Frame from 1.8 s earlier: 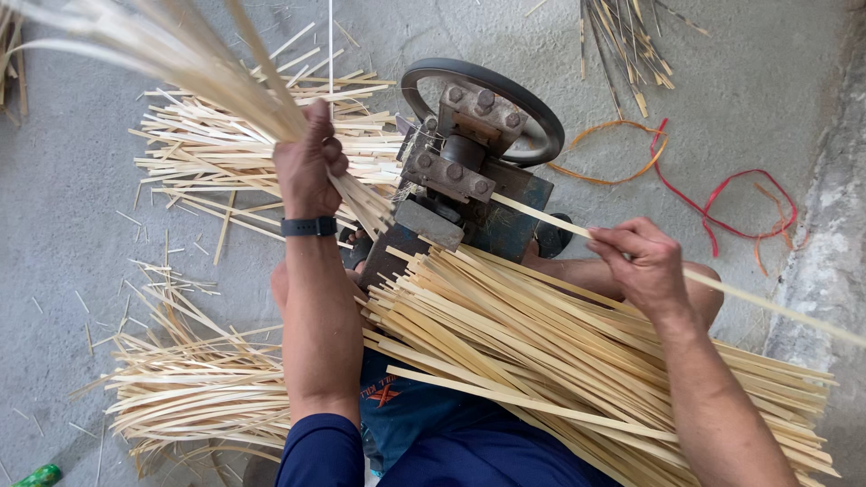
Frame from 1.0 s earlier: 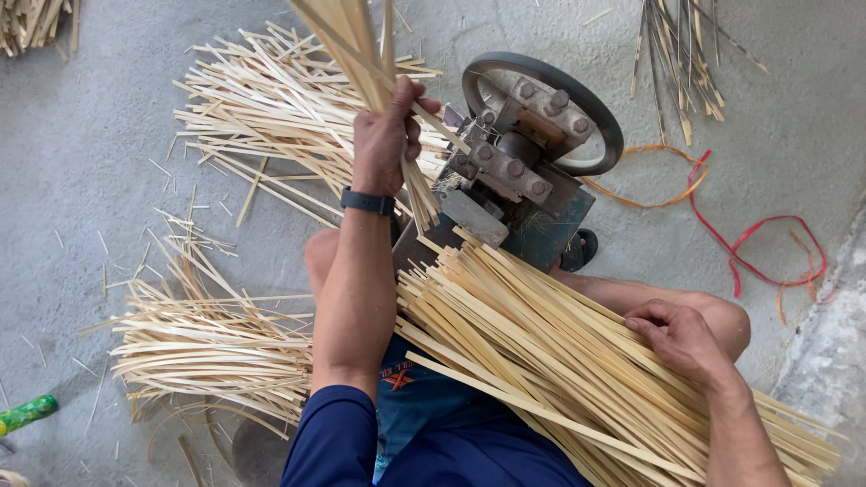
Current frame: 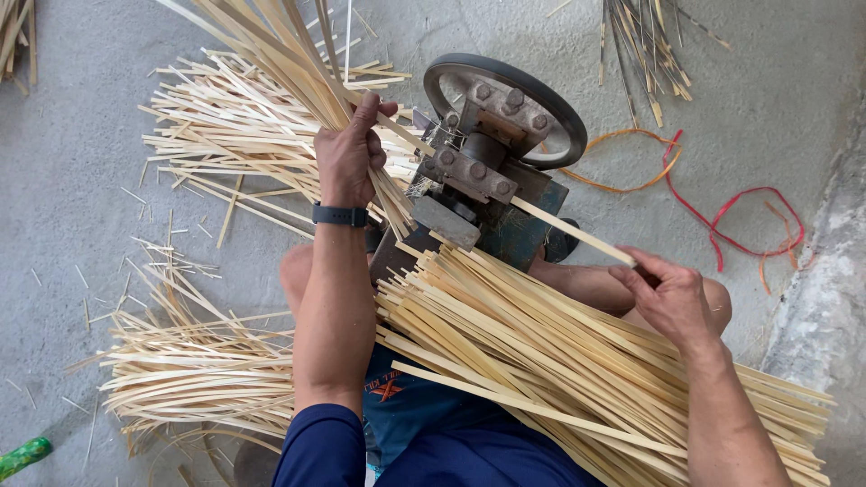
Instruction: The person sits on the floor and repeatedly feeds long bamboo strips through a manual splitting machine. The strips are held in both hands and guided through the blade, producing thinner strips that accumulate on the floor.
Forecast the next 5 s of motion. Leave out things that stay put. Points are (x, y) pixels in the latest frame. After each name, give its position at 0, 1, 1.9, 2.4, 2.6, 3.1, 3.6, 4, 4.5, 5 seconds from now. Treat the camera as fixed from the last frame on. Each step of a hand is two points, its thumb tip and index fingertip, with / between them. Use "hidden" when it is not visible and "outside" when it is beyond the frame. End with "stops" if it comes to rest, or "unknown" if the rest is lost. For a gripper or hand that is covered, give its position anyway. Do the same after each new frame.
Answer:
bunch of thin split bamboo strips: (314, 84) (329, 150) (130, 227) (175, 234) (185, 208) (243, 122) (319, 66) (282, 82) (305, 70) (319, 75)
single bamboo strip: hidden hidden hidden (666, 356) (669, 342) (683, 281) (499, 180) hidden hidden hidden
single bamboo strip: hidden hidden hidden hidden hidden hidden hidden (685, 293) (634, 255) hidden
left hand: (371, 94)/(382, 106) (395, 258)/(388, 262) (224, 292)/(264, 269) (246, 251)/(258, 238) (262, 236)/(261, 215) (315, 156)/(321, 161) (380, 99)/(379, 100) (345, 104)/(342, 107) (377, 103)/(369, 101) (370, 98)/(375, 99)
right hand: (613, 275)/(615, 253) (445, 242)/(414, 232) (572, 257)/(580, 231) (568, 314)/(572, 305) (584, 311)/(587, 299) (579, 238)/(585, 223) (589, 266)/(582, 250) (643, 279)/(639, 269) (579, 234)/(583, 217) (596, 289)/(596, 282)

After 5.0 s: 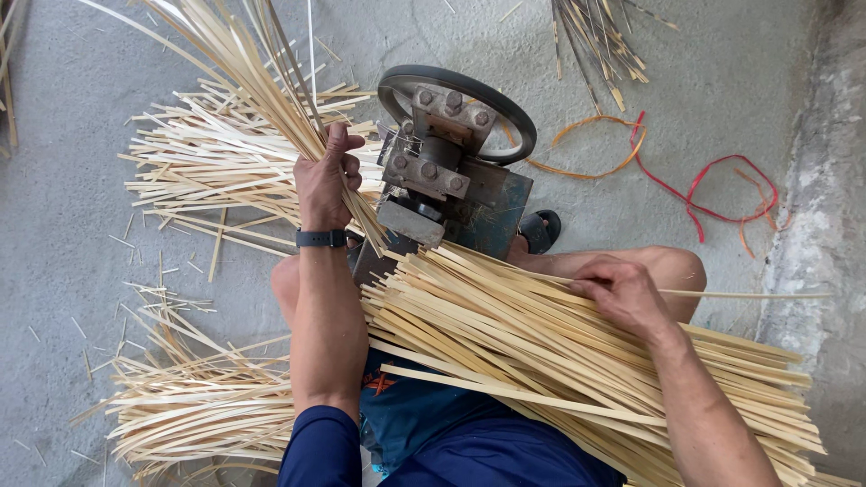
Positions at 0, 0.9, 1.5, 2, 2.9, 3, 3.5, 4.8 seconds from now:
bunch of thin split bamboo strips: (287, 111) (291, 107) (293, 117) (286, 114) (288, 117) (286, 117) (221, 141) (197, 136)
single bamboo strip: (636, 288) (498, 207) hidden hidden hidden hidden hidden hidden
single bamboo strip: hidden hidden (639, 316) (573, 223) hidden hidden hidden hidden
single bamboo strip: hidden hidden hidden hidden (506, 216) (388, 163) hidden hidden
single bamboo strip: hidden hidden hidden hidden (647, 283) (647, 283) (657, 264) hidden
left hand: (338, 126)/(343, 126) (344, 128)/(347, 125) (341, 123)/(347, 124) (338, 123)/(344, 123) (339, 129)/(346, 134) (336, 128)/(344, 132) (260, 131)/(277, 126) (305, 200)/(317, 187)
right hand: (576, 284)/(576, 277) (567, 262)/(569, 242) (575, 300)/(573, 295) (601, 248)/(602, 238) (568, 249)/(566, 237) (576, 283)/(573, 269) (623, 251)/(624, 241) (381, 215)/(371, 149)

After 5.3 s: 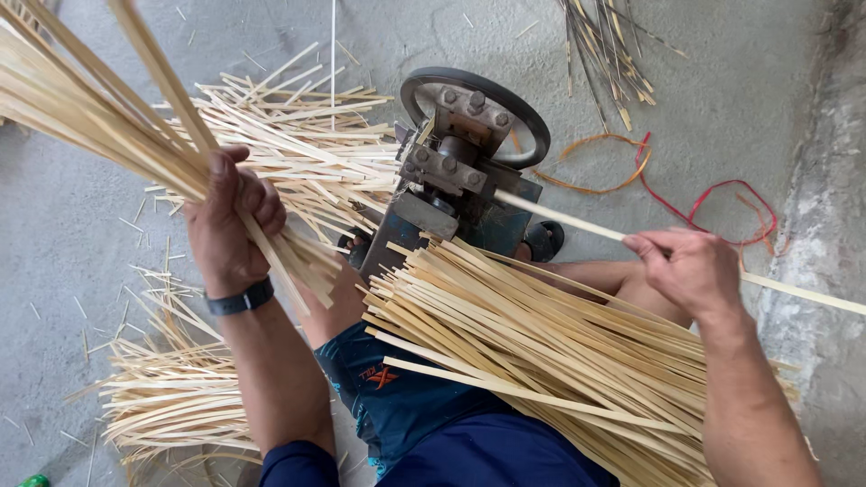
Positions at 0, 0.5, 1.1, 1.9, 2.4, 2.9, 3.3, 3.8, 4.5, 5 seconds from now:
bunch of thin split bamboo strips: (142, 142) (256, 134) (275, 132) (317, 118) (277, 115) (277, 126) (280, 129) (305, 122) stops
single bamboo strip: (677, 254) (519, 222) hidden hidden hidden hidden hidden hidden hidden hidden
single bamboo strip: hidden hidden (660, 298) (515, 219) (332, 132) hidden hidden hidden hidden hidden
single bamboo strip: hidden hidden hidden hidden hidden hidden (674, 293) (519, 225) hidden hidden
left hand: (213, 162)/(243, 157) (308, 143)/(323, 147) (316, 139)/(328, 151) (373, 135)/(379, 141) (341, 129)/(347, 136) (325, 133)/(332, 152) (329, 133)/(332, 150) (356, 138)/(358, 149) (348, 133)/(348, 146) (350, 129)/(350, 145)
right hand: (627, 238)/(632, 233) (552, 239)/(557, 249) (610, 293)/(605, 284) (573, 259)/(565, 254) (575, 336)/(575, 326) (607, 335)/(600, 327) (634, 269)/(631, 258) (571, 252)/(571, 247) (581, 258)/(586, 244) (572, 247)/(579, 235)

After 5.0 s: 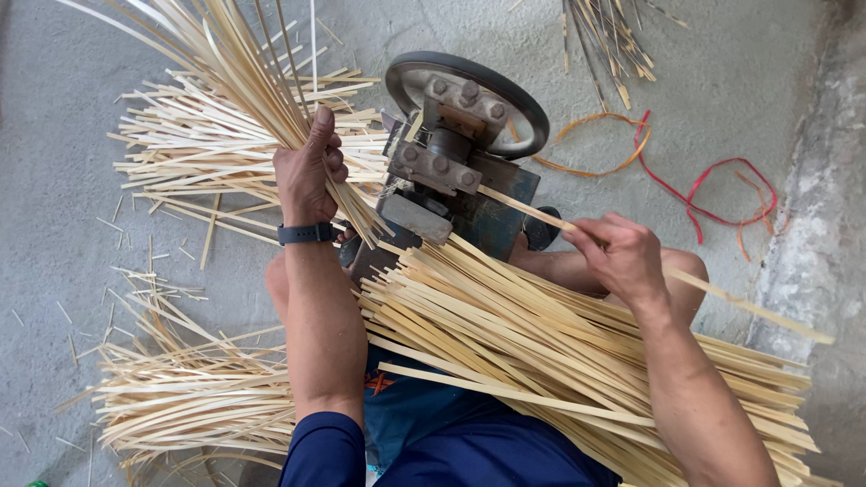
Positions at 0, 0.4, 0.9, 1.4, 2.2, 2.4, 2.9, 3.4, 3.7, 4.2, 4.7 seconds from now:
bunch of thin split bamboo strips: (271, 101) (273, 102) (267, 102) (273, 104) (278, 106) (275, 108) (296, 101) (292, 100) (226, 115) (268, 102) (299, 91)
single bamboo strip: (656, 265) (524, 207) hidden hidden hidden hidden hidden hidden hidden hidden hidden
single bamboo strip: hidden hidden (619, 310) (674, 271) hidden hidden hidden hidden hidden hidden hidden
single bamboo strip: hidden hidden hidden hidden (643, 295) (680, 261) (512, 209) (341, 121) hidden hidden hidden
single bamboo strip: hidden hidden hidden hidden hidden hidden hidden hidden (648, 300) (613, 250) (361, 128)
left hand: (323, 110)/(326, 127) (324, 112)/(326, 125) (320, 108)/(322, 121) (325, 112)/(327, 126) (324, 107)/(326, 123) (325, 109)/(327, 126) (348, 117)/(353, 127) (332, 104)/(346, 112) (273, 111)/(295, 118) (326, 113)/(329, 116) (350, 109)/(366, 122)
right hand: (567, 231)/(574, 218) (563, 233)/(570, 218) (577, 298)/(579, 297) (568, 232)/(569, 218) (585, 279)/(581, 272) (624, 246)/(625, 236) (555, 236)/(564, 217) (572, 299)/(570, 292) (602, 288)/(597, 277) (566, 233)/(567, 218) (545, 280)/(550, 256)

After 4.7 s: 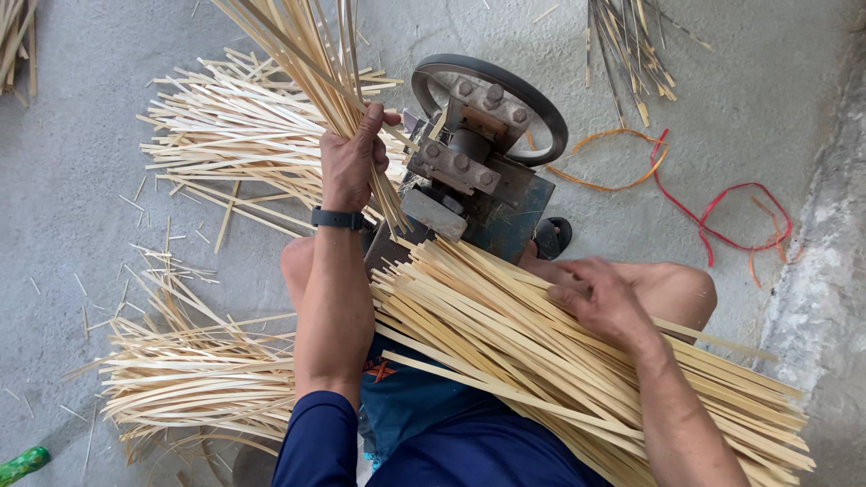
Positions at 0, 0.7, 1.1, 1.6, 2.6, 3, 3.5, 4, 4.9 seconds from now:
bunch of thin split bamboo strips: (327, 88) (40, 284) (113, 382) (200, 376) stops
large bundle of long bamboo strips: (571, 363) (571, 363) (571, 363) (571, 363) (548, 345) (546, 381) (576, 367) (584, 354) (584, 354)
single bamboo strip: hidden hidden hidden hidden hidden hidden hidden (593, 327) (646, 306)
left hand: (377, 108)/(391, 122) (111, 282)/(111, 294) (190, 371)/(120, 438) (256, 386)/(233, 421) (412, 358)/(422, 370) (477, 341)/(478, 321) (456, 351)/(470, 335) (405, 275)/(395, 273) (361, 205)/(359, 201)
right hand: (553, 287)/(558, 265) (544, 276)/(543, 271) (550, 261)/(552, 255) (545, 261)/(546, 255) (549, 291)/(555, 274) (513, 382)/(512, 335) (546, 334)/(540, 261) (553, 307)/(555, 293) (620, 300)/(622, 291)

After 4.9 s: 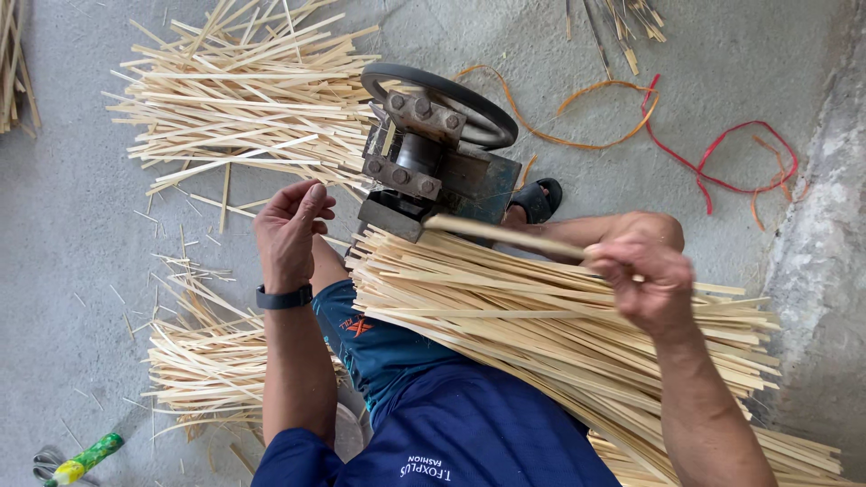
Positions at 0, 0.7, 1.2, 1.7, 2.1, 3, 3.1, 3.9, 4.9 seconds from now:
single bamboo strip: (622, 260) (457, 182) (245, 95) hidden hidden hidden hidden hidden hidden
single bamboo strip: hidden hidden hidden (655, 241) (606, 233) hidden hidden hidden hidden
single bamboo strip: hidden hidden hidden hidden hidden (657, 245) (644, 245) (193, 81) (254, 88)
single bamboo strip: hidden hidden hidden hidden hidden hidden hidden (632, 249) (219, 88)
left hand: (316, 190)/(317, 185) (341, 131)/(344, 122) (208, 52)/(195, 16) (363, 141)/(338, 107) (325, 141)/(320, 134) (329, 147)/(331, 143) (335, 141)/(336, 138) (311, 110)/(327, 108) (313, 113)/(331, 112)
right hand: (595, 256)/(596, 246) (542, 217)/(544, 207) (543, 217)/(549, 200) (617, 220)/(616, 220) (550, 212)/(561, 215) (583, 227)/(584, 218) (550, 218)/(551, 205) (585, 238)/(588, 232) (548, 254)/(550, 249)

